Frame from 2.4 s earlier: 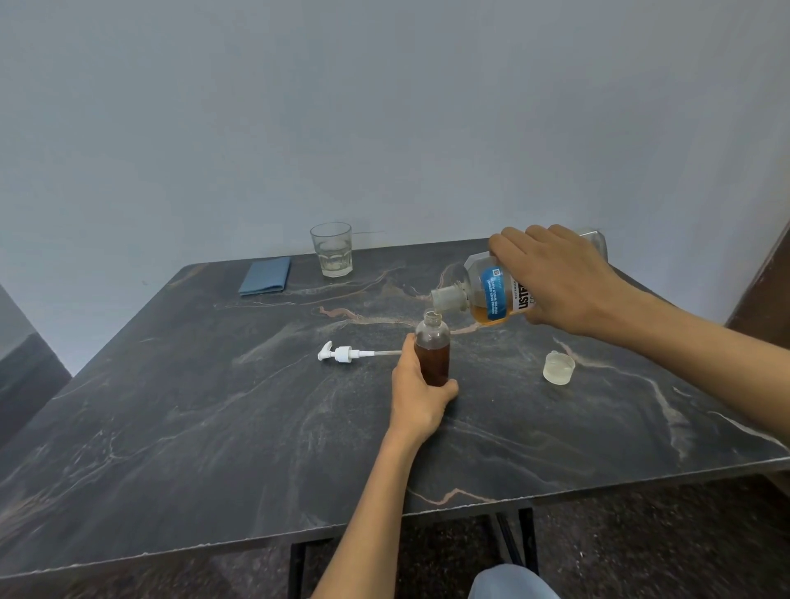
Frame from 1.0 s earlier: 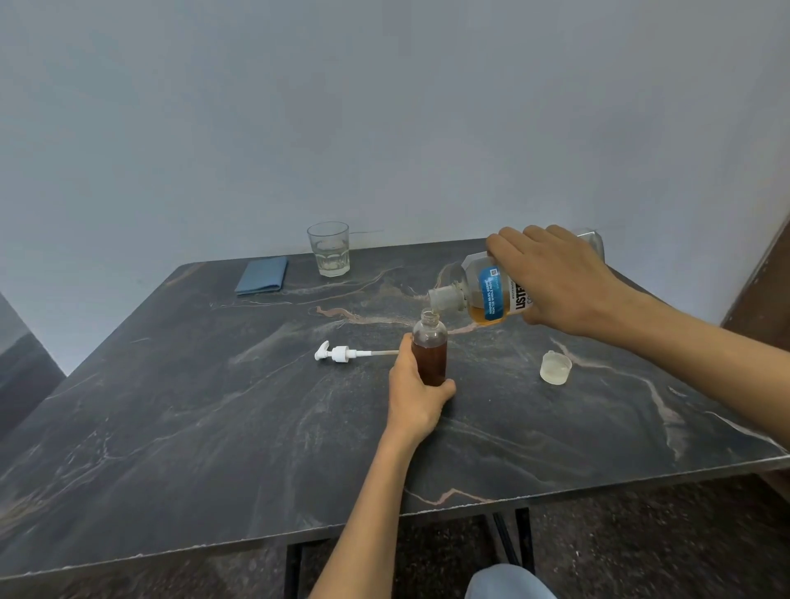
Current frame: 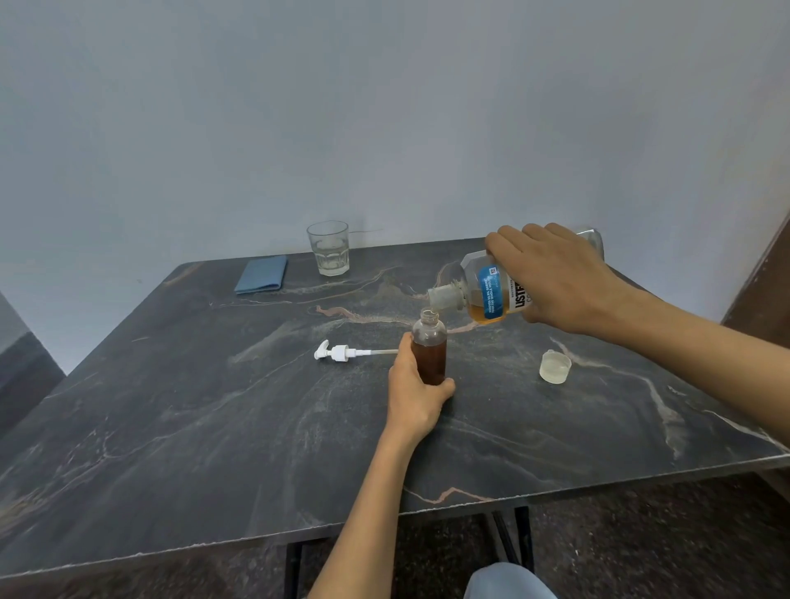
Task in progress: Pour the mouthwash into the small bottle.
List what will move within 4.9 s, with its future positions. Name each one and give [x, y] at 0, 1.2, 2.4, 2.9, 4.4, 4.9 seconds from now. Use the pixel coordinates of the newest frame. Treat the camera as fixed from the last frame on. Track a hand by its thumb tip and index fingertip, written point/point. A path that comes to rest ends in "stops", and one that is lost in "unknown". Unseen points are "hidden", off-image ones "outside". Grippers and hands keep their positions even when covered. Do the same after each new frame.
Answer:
right hand: [523, 306]/[497, 258] [521, 303]/[495, 257] [527, 301]/[496, 257] [524, 303]/[495, 255] [525, 304]/[496, 256] [509, 321]/[515, 269]

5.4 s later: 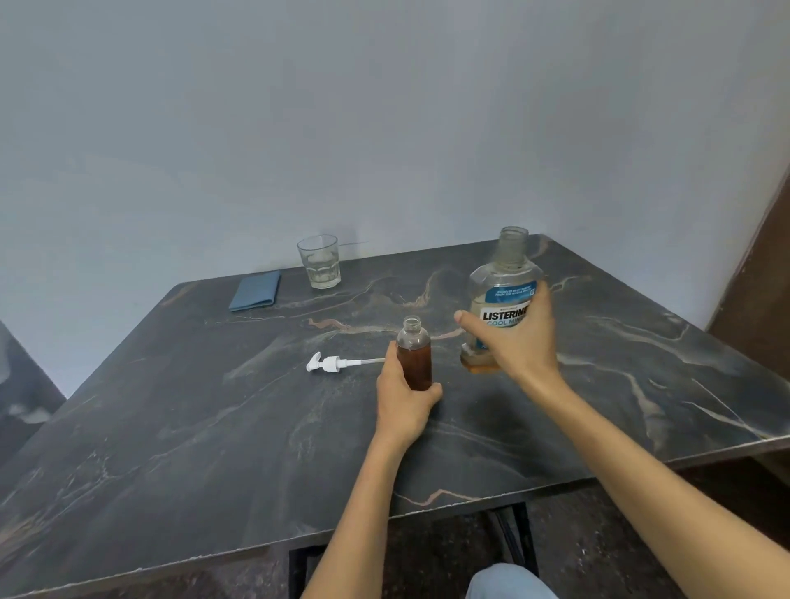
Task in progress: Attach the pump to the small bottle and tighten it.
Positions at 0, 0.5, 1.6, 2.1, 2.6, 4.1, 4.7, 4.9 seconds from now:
Listerine mouthwash bottle: [502, 311] [492, 327] stops
small clear plastic bottle: [415, 358] [415, 359] [378, 362] [374, 364] [378, 363] stops
white pump dispenser head: [331, 364] [331, 364] [331, 364] [331, 364] [328, 363] [373, 278] [374, 317] [374, 316]
left hand: [443, 385]/[415, 339] [444, 385]/[411, 340] [403, 377]/[378, 351] [401, 380]/[376, 352] [400, 380]/[383, 348] [410, 377]/[383, 343] [400, 351]/[396, 350] [395, 348]/[399, 348]
right hand: [455, 316]/[504, 278] [452, 333]/[496, 303] [444, 346]/[440, 334] [389, 300]/[366, 286] [334, 368]/[328, 350] [371, 280]/[358, 280] [376, 325]/[361, 321] [376, 327]/[361, 319]

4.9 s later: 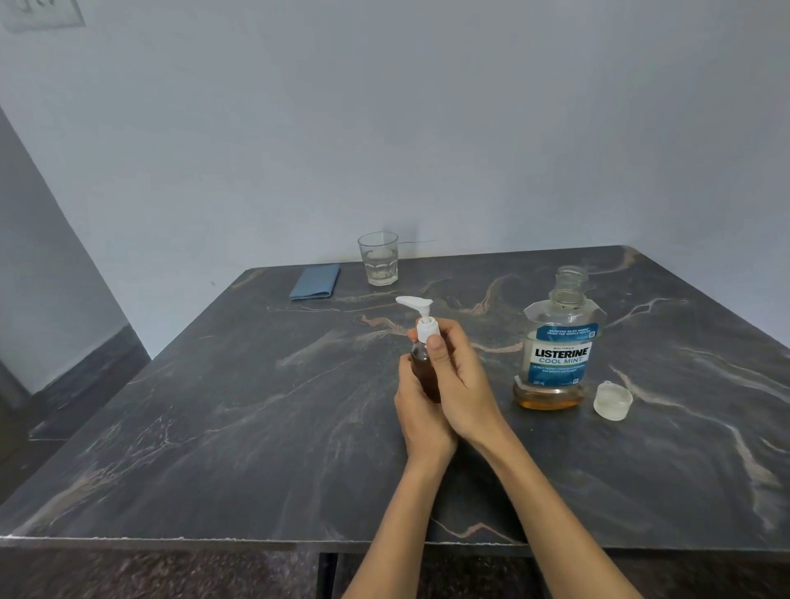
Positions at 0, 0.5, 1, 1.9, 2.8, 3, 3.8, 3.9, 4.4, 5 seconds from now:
small clear plastic bottle: [427, 377] [432, 377] [432, 373] [432, 374] [432, 376] [432, 376] [440, 370] [440, 371] [432, 391] [441, 327]
white pump dispenser head: [426, 324] [427, 323] [428, 322] [431, 327] [431, 326] [431, 325] [450, 317] [455, 319] [433, 331] [447, 272]
left hand: [445, 359]/[449, 359] [464, 374]/[449, 356] [460, 388]/[439, 354] [463, 388]/[442, 350] unknown
right hand: [427, 334]/[412, 324] [421, 326]/[412, 301] [413, 335]/[414, 318] [425, 342]/[424, 305] [413, 327]/[428, 308] [414, 327]/[430, 309] [440, 305]/[436, 304] [443, 316]/[433, 310] [415, 342]/[417, 320] [414, 294]/[448, 256]

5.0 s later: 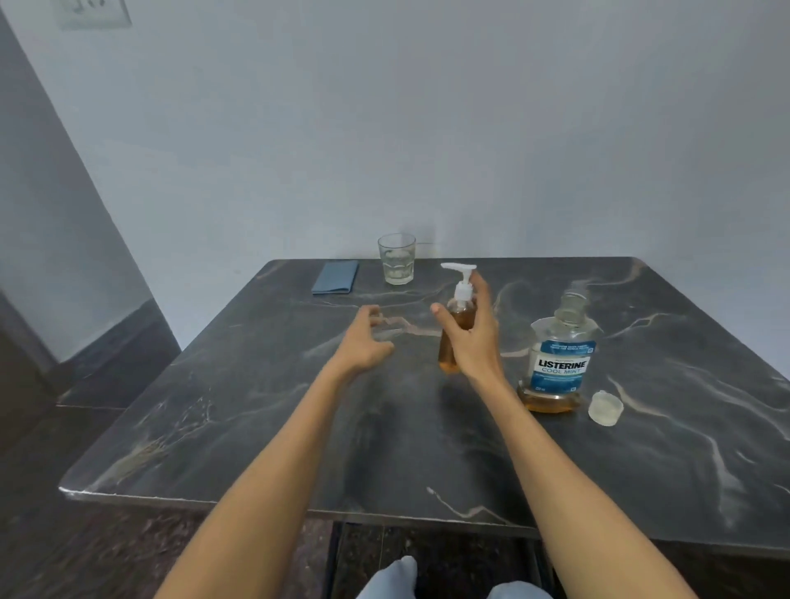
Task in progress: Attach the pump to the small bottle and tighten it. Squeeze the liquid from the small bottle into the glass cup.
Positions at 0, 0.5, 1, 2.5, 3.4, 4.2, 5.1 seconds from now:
small clear plastic bottle: [456, 333] [451, 307] [442, 301] [453, 369] [447, 398] [426, 405] [436, 403]
white pump dispenser head: [464, 287] [456, 274] [446, 270] [457, 311] [423, 337] [399, 347] [409, 344]
clear glass cup: [397, 259] [397, 259] [397, 259] [361, 330] [362, 370] stops
left hand: [394, 347]/[381, 307] [389, 296]/[364, 274] [408, 274]/[369, 253] [391, 352]/[344, 318] [389, 392]/[341, 362] stops
right hand: [433, 303]/[465, 269] [439, 281]/[470, 252] [430, 278]/[451, 245] [430, 333]/[457, 273] [411, 353]/[407, 305] [390, 372]/[375, 321] [403, 366]/[387, 321]

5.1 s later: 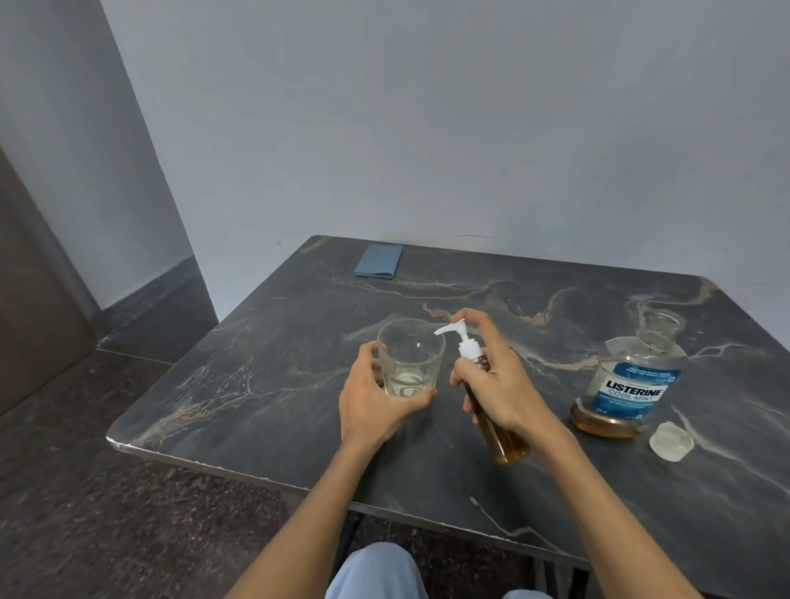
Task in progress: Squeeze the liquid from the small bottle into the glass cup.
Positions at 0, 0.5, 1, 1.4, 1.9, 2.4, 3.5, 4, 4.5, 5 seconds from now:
right hand: [458, 368]/[448, 317] [449, 364]/[438, 333] [445, 365]/[436, 332] [446, 368]/[436, 334] [448, 365]/[434, 325] [449, 365]/[435, 319] [448, 362]/[442, 330] [451, 360]/[439, 324] [451, 360]/[440, 326] [449, 361]/[439, 331]

